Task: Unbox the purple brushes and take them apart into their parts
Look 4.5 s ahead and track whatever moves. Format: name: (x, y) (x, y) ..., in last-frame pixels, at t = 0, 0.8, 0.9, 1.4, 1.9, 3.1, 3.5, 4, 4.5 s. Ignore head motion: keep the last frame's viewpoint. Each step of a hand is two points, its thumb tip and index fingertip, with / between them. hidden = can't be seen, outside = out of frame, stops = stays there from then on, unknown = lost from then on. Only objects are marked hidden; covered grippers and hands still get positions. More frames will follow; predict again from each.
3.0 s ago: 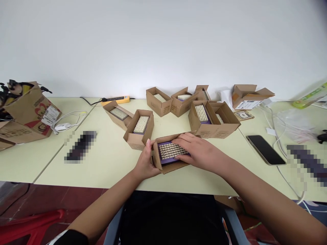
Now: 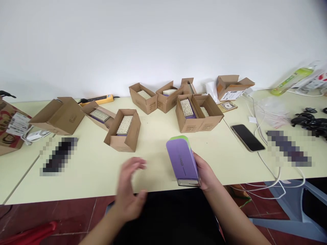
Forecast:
purple brush with cream bristles: (183, 161) (167, 152) (168, 152) (164, 147) (164, 149) (162, 145) (166, 152) (167, 153) (157, 178)
clear plastic cap: (189, 183) (184, 159) (184, 157) (182, 145) (182, 146) (192, 144) (195, 140) stops
small white and green brush insert: hidden hidden hidden (180, 143) (179, 144) (179, 139) (183, 146) (183, 146) (173, 159)
green plastic end cover: (180, 138) (153, 154) (156, 158) hidden hidden hidden hidden hidden hidden
right hand: (188, 150)/(179, 153) (183, 155)/(180, 140) (182, 154)/(180, 140) (177, 151)/(176, 134) (181, 146)/(180, 134) (194, 142)/(192, 137) (182, 150)/(187, 154) (179, 148)/(182, 153) (170, 160)/(176, 166)

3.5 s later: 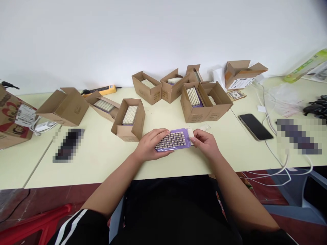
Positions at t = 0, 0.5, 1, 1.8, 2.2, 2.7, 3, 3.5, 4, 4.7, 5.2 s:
purple brush with cream bristles: (173, 140) (174, 141) (164, 164) (168, 194) (166, 190) (175, 189) (175, 192) (177, 196) (180, 192) (180, 191) (183, 197)
small white and green brush insert: (191, 134) (190, 135) (180, 146) (180, 171) (178, 167) (165, 168) (165, 170) (166, 173) (170, 170) (172, 166) (172, 170)
left hand: (171, 153)/(172, 134) (171, 156)/(172, 134) (175, 148)/(179, 142) (172, 173)/(174, 169) (168, 168)/(171, 162) (171, 170)/(172, 165) (175, 171)/(177, 167) (175, 173)/(176, 175) (179, 171)/(178, 172) (179, 168)/(176, 170) (180, 172)/(181, 172)
right hand: (189, 138)/(193, 142) (187, 137)/(189, 142) (177, 148)/(182, 153) (176, 173)/(176, 173) (179, 171)/(175, 162) (165, 189)/(167, 158) (166, 188)/(168, 161) (178, 179)/(171, 170) (178, 175)/(176, 169) (180, 171)/(182, 169) (179, 176)/(184, 171)

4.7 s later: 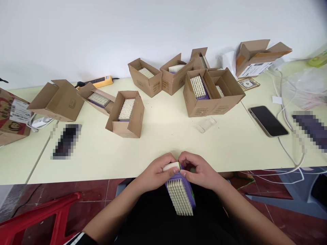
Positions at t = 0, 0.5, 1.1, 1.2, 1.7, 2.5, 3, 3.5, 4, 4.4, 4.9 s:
purple brush with cream bristles: (180, 193) (183, 199) (176, 197) (173, 195) (159, 201) (162, 204) (162, 211) (163, 218) (166, 222) (164, 215) (160, 175)
small white and green brush insert: (172, 166) (172, 171) (175, 166) (173, 162) (178, 175) (187, 190) (184, 195) (186, 204) (188, 205) (189, 199) (180, 152)
left hand: (179, 169)/(176, 171) (180, 174)/(181, 173) (172, 161)/(170, 161) (170, 162)/(171, 159) (177, 175)/(178, 175) (177, 189)/(173, 182) (175, 205)/(168, 205) (177, 216)/(172, 213) (179, 213)/(176, 213) (178, 208)/(177, 203) (171, 161)/(174, 161)
right hand: (180, 172)/(183, 169) (179, 177)/(185, 171) (181, 170)/(186, 168) (181, 167)/(186, 166) (168, 181)/(169, 169) (164, 180)/(176, 185) (170, 200)/(187, 204) (174, 210)/(190, 212) (176, 209)/(192, 214) (178, 203)/(195, 207) (170, 156)/(186, 161)

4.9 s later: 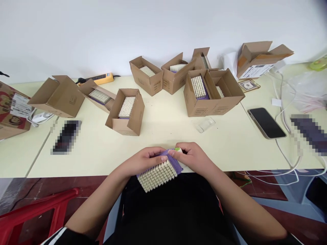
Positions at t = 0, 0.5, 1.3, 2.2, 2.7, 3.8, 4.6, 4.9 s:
purple brush with cream bristles: (158, 172) (162, 166) (159, 145) (173, 143) stops
open cardboard box with brush: (98, 96) (98, 96) (98, 96) (98, 96) (91, 100) (110, 72) (110, 78) (110, 78)
open cardboard box with brush: (126, 112) (126, 112) (126, 112) (126, 112) (125, 107) (130, 77) (128, 74) (128, 74)
open cardboard box with brush: (176, 74) (176, 74) (176, 74) (176, 74) (176, 74) (174, 66) (163, 69) (163, 69)
open cardboard box with brush: (201, 59) (201, 59) (201, 59) (201, 59) (201, 59) (201, 59) (201, 59) (203, 50)
small white and green brush insert: (178, 150) (181, 136) (188, 130) (175, 116) hidden hidden hidden hidden
left hand: (169, 158)/(172, 159) (167, 151)/(171, 152) (151, 133)/(156, 135) (149, 138)/(150, 129) (101, 96)/(79, 86) (140, 94)/(130, 74) (189, 85)/(191, 76) (221, 55)/(218, 63)
right hand: (168, 154)/(184, 159) (185, 126)/(181, 137) (186, 133)/(184, 124) (168, 123)/(164, 116) (123, 125)/(128, 120) (163, 80)/(165, 74) (230, 92)/(244, 78) (202, 109)/(206, 94)

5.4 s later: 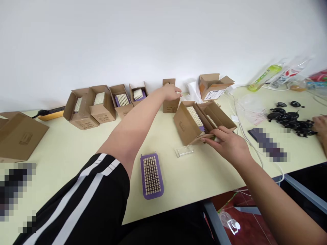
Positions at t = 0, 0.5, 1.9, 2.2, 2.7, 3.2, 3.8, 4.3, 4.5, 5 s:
purple brush with cream bristles: (152, 176) (152, 176) (153, 177) (150, 168) (144, 162) (144, 147) (137, 141) (132, 152) (135, 151) (135, 152)
open cardboard box with brush: (171, 97) (152, 98) (150, 101) stops
open cardboard box with brush: (191, 122) (181, 118) (163, 97) stops
open cardboard box with brush: (216, 118) (204, 114) (180, 98) stops
green plastic end cover: hidden hidden hidden hidden hidden hidden (132, 163) (140, 160) (142, 157) (142, 155)
left hand: (182, 97)/(179, 96) (173, 97)/(164, 103) (153, 215)/(161, 172) (152, 196)/(153, 156) (148, 186)/(139, 170) (147, 173)/(133, 142) (138, 163)/(131, 143) (124, 154)/(123, 142) (119, 149)/(117, 139) (125, 152)/(123, 143)
right hand: (204, 136)/(210, 136) (189, 132)/(196, 131) (177, 129)/(171, 123) (174, 126)/(171, 115) (136, 158)/(135, 142) (144, 145)/(147, 139) (139, 155)/(140, 136) (134, 163)/(133, 145) (136, 159)/(141, 140) (138, 158)/(143, 148)

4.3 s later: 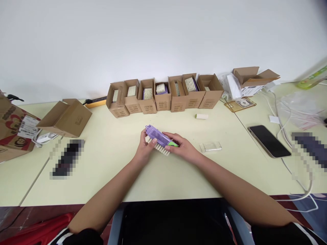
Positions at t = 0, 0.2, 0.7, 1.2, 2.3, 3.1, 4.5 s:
purple brush with cream bristles: (159, 140) (161, 138) (162, 140) (162, 138) (150, 131) (152, 132) (145, 126)
green plastic end cover: (173, 144) (174, 142) (175, 141) (174, 140) (180, 133) (179, 133) (196, 124)
metal wire spring: hidden hidden hidden hidden (169, 135) (162, 143) (162, 143)
left hand: (156, 138)/(153, 129) (152, 134)/(148, 126) (157, 136)/(152, 130) (156, 135)/(152, 130) (143, 127)/(142, 126) (145, 127)/(143, 126) (132, 124)/(134, 127)
right hand: (165, 147)/(163, 132) (166, 145)/(169, 129) (168, 144)/(171, 137) (171, 144)/(172, 137) (175, 139)/(181, 129) (174, 140)/(179, 130) (173, 137)/(176, 123)

